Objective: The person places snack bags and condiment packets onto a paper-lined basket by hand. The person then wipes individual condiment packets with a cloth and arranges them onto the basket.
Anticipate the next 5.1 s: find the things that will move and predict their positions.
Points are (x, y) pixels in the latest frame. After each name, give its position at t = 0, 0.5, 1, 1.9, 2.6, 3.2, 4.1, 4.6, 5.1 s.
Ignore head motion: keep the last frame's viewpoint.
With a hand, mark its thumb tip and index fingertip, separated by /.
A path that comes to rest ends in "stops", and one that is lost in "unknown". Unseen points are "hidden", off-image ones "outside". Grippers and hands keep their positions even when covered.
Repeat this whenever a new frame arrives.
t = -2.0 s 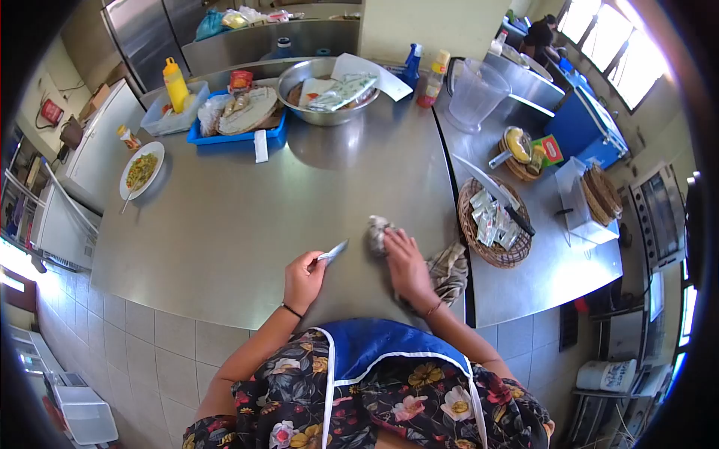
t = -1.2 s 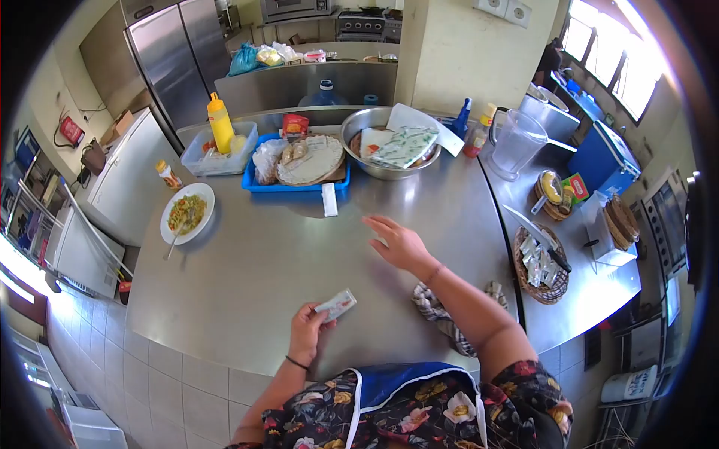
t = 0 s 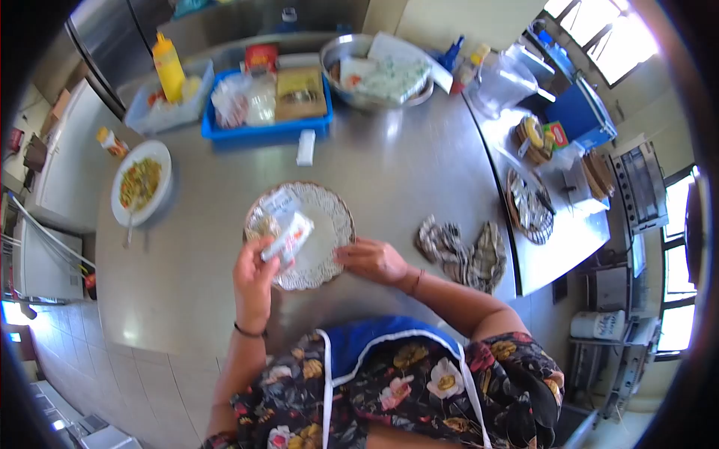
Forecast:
checkered cloth: (463, 254) (463, 254) (463, 254) (463, 254) (463, 254) (509, 277) (528, 264) (532, 258) (526, 259)
paper-lined wicker basket: (300, 236) (315, 255) (314, 256) (348, 254) stops
white condiment packet: (289, 239) (334, 244) (332, 223) (366, 228) stops
white condiment packet: hidden hidden hidden hidden (540, 216) (436, 263) (449, 254) (455, 250) hidden
left hand: (275, 258)/(270, 240) (321, 255)/(327, 239) (340, 302)/(338, 287) (387, 299)/(389, 292) (456, 285)/(456, 270) (424, 270)/(422, 268) (445, 284)/(447, 264) stops
right hand: (352, 264)/(339, 258) (369, 267)/(362, 246) (339, 234)/(350, 224) (513, 212)/(515, 212) (541, 220)/(539, 214) (458, 248)/(449, 233) (464, 270)/(456, 256) (470, 251)/(464, 234) (462, 261)/(453, 253)

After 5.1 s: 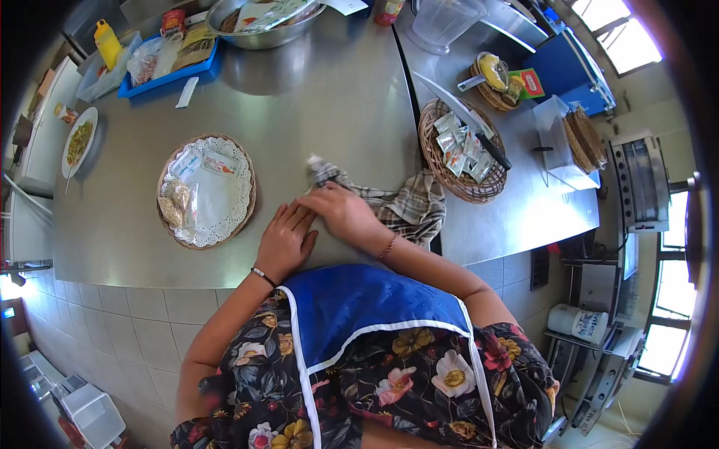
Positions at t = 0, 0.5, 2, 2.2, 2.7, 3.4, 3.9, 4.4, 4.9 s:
checkered cloth: (399, 205) (390, 204) (401, 200) (403, 204) (437, 213) (421, 216) (436, 217) (412, 213) (416, 217)
white condiment packet: hidden hidden (325, 197) (324, 192) (320, 204) (318, 227) (318, 231) (291, 218) (291, 215)
left hand: (312, 234)/(314, 208) (311, 237)/(313, 212) (313, 220)/(312, 206) (312, 209)/(312, 202) (314, 218)/(314, 207) (313, 238)/(313, 228) (323, 218)/(319, 206) (298, 215)/(297, 208) (298, 216)/(297, 212)
right hand: (326, 206)/(311, 193) (314, 212)/(297, 204) (388, 144)/(379, 138) (387, 156)/(382, 144) (377, 181)/(373, 160) (350, 222)/(332, 211) (379, 197)/(368, 184) (325, 225)/(302, 210) (339, 222)/(319, 207)

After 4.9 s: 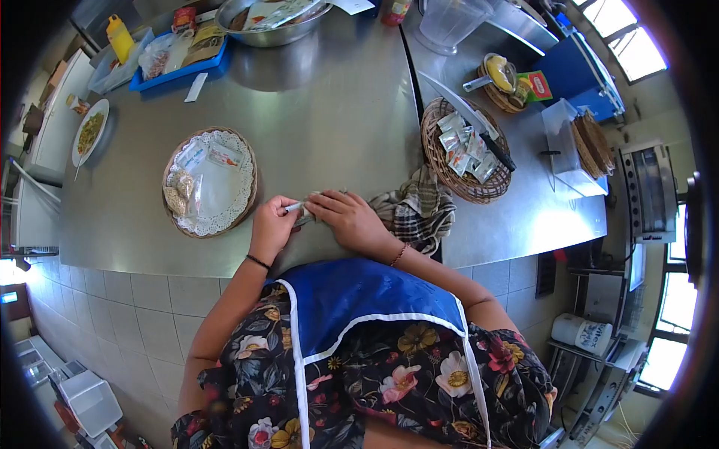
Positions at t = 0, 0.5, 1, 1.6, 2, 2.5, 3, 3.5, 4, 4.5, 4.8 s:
checkered cloth: (413, 212) (402, 201) (418, 215) (407, 227) (423, 229) (423, 229) (423, 229) (415, 227) (393, 211) (399, 208) (381, 210)
white condiment packet: (292, 209) (232, 190) (217, 169) (228, 165) stops
white condiment packet: hidden hidden hidden hidden hidden hidden (429, 155) (289, 220) (304, 200) (305, 197) (311, 189)
left hand: (298, 210)/(298, 205) (220, 201)/(217, 195) (196, 164)/(202, 156) (207, 153)/(211, 149) (209, 155)/(211, 142) (232, 175)/(232, 167) (272, 192)/(272, 181) (291, 241)/(295, 234) (286, 229)/(293, 221) stops
right hand: (337, 216)/(317, 200) (321, 186)/(303, 172) (379, 240)/(373, 242) (352, 239)/(341, 232) (380, 222)/(375, 212) (480, 162)/(477, 153) (440, 166)/(439, 160) (350, 259)/(343, 249) (323, 197)/(319, 181) (326, 199)/(318, 182) (296, 220)/(284, 207)

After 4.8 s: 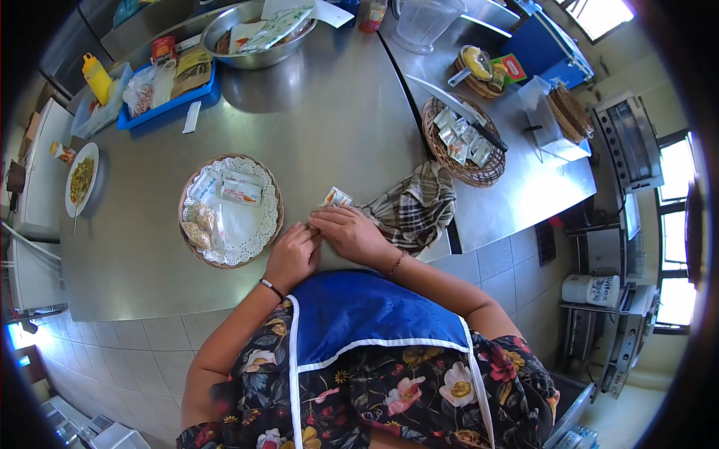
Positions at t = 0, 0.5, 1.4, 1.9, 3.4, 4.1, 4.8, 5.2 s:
checkered cloth: (412, 209) (415, 210) (422, 213) (446, 200) (432, 195) (434, 194) (427, 202) (443, 196)
white condiment packet: (335, 201) (335, 200) (332, 207) (326, 209) (327, 218) (336, 217) (323, 220) (346, 224)
left hand: (317, 246)/(323, 234) (318, 245)/(325, 232) (319, 244)/(326, 231) (332, 235)/(326, 221) (334, 244)/(329, 231) (333, 244)/(329, 231) (332, 244)/(328, 233) (341, 230)/(343, 212)
right hand: (329, 232)/(314, 222) (339, 227)/(324, 218) (348, 227)/(333, 219) (389, 188)/(381, 181) (351, 221)/(335, 210) (357, 193)/(354, 190) (345, 226)/(340, 225) (383, 192)/(379, 189)

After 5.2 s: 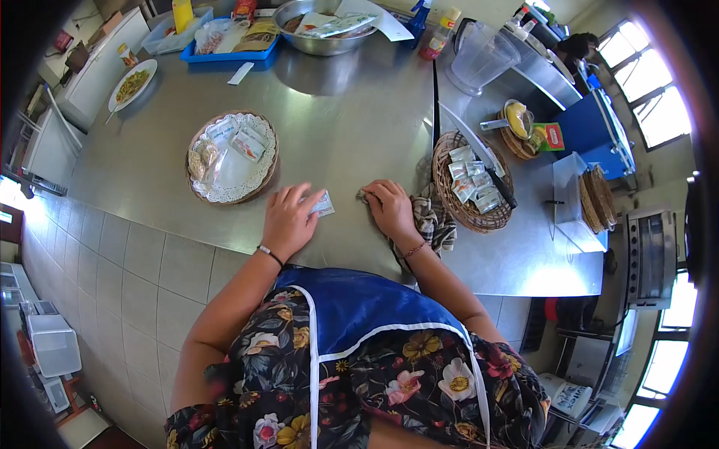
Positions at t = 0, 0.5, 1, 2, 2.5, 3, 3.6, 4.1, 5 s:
checkered cloth: (429, 222) (429, 225) (421, 219) (423, 222) (409, 222) stops
white condiment packet: (320, 205) (318, 192) (316, 199) (308, 196) (295, 196) (235, 180) (234, 162) (244, 147) (241, 142)
left hand: (314, 209)/(321, 193) (306, 191)/(297, 190) (303, 200)/(297, 198) (290, 201)/(293, 196) (275, 195)/(278, 184) (220, 188)/(222, 181) (212, 176)/(207, 172) (222, 185)/(217, 180) (230, 188)/(227, 185)
right hand: (370, 195)/(368, 190) (372, 194)/(369, 188) (343, 204)/(334, 190) (360, 196)/(354, 184) (310, 201)/(312, 193) (258, 188)/(249, 183) (267, 164)/(273, 155) (248, 155)/(261, 148) (247, 158)/(253, 143)

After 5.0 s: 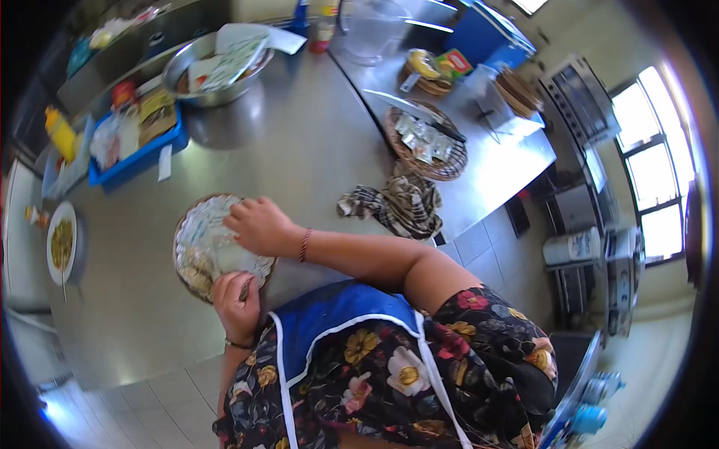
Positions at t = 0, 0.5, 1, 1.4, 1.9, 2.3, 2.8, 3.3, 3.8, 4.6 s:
checkered cloth: (399, 205) (399, 205) (399, 205) (399, 205) (399, 205) (399, 205) (416, 198) (395, 205) (402, 196) (399, 209)
white condiment packet: hidden hidden (425, 149) (442, 148) (371, 213) (334, 233) (328, 235) (319, 226) (323, 224) (326, 230)
left hand: (254, 280)/(250, 279) (284, 278)/(282, 276) (358, 251)/(357, 250) (370, 253)/(369, 252) (364, 268)/(361, 267) (342, 279)/(337, 275) (346, 282)/(340, 254) (342, 276)/(327, 250) (340, 272)/(330, 245) (329, 271)/(315, 233)
right hand: (240, 241)/(236, 224) (401, 157)/(405, 154) (423, 158)/(429, 145) (440, 156)/(440, 143) (384, 222)/(379, 206) (358, 236)/(357, 228) (373, 204)/(360, 189) (336, 250)/(317, 237) (336, 203)/(322, 194) (341, 252)/(328, 242)

